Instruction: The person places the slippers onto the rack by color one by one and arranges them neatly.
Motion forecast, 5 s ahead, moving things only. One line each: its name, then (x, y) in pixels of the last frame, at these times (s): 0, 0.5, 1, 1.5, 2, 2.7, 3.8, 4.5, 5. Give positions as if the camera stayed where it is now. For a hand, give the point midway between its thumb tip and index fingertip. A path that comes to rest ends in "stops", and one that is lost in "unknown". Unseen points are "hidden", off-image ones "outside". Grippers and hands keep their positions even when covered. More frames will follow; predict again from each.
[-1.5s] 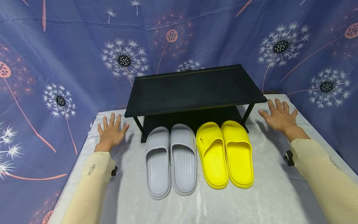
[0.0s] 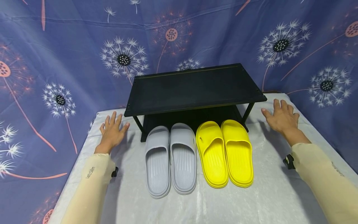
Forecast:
left hand: (126, 118) (127, 119) (128, 120) (130, 120) (133, 121) (137, 123) (140, 119) stops
right hand: (275, 102) (274, 103) (274, 105) (275, 107) (275, 111) (276, 113) (273, 117) (273, 119) (270, 121)

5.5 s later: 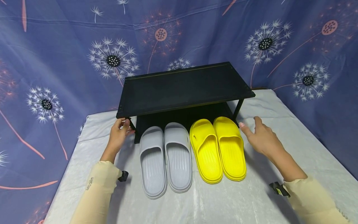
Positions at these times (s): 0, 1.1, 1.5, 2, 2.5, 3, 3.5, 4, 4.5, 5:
right hand: (254, 121) (244, 133) (240, 138) (239, 145) (240, 150) (239, 155) (238, 157) stops

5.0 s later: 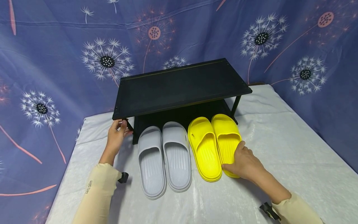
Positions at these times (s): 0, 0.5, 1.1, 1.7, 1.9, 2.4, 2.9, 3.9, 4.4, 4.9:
yellow slipper: (228, 145) (229, 144) (229, 143) (229, 140) (229, 139) (227, 137) (224, 136) (219, 134) (217, 133) (217, 131)
right hand: (237, 156) (240, 154) (241, 153) (242, 150) (242, 151) (241, 150) (240, 149) (240, 149) (240, 148) (241, 146)

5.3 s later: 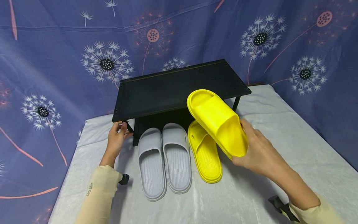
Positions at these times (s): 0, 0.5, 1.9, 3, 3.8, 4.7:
yellow slipper: (219, 123) (222, 116) (222, 99) (218, 85) (214, 79) (211, 78)
right hand: (241, 140) (242, 134) (239, 115) (235, 100) (228, 92) (224, 87)

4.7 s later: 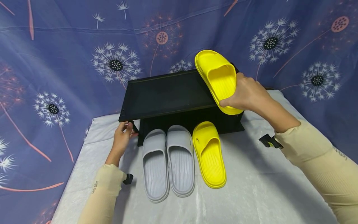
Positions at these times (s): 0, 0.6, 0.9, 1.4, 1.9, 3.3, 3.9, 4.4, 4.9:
right hand: (232, 91) (230, 90) (229, 89) (228, 91) (227, 92) (225, 95) (230, 90) (232, 96) (236, 102)

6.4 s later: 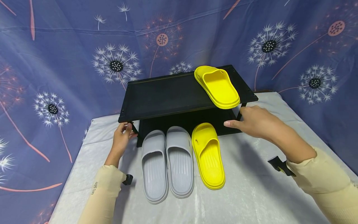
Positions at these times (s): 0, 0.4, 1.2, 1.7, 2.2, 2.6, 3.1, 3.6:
right hand: (237, 121) (235, 126) (230, 133) (226, 136) (224, 138) (223, 142) (222, 147) (223, 155)

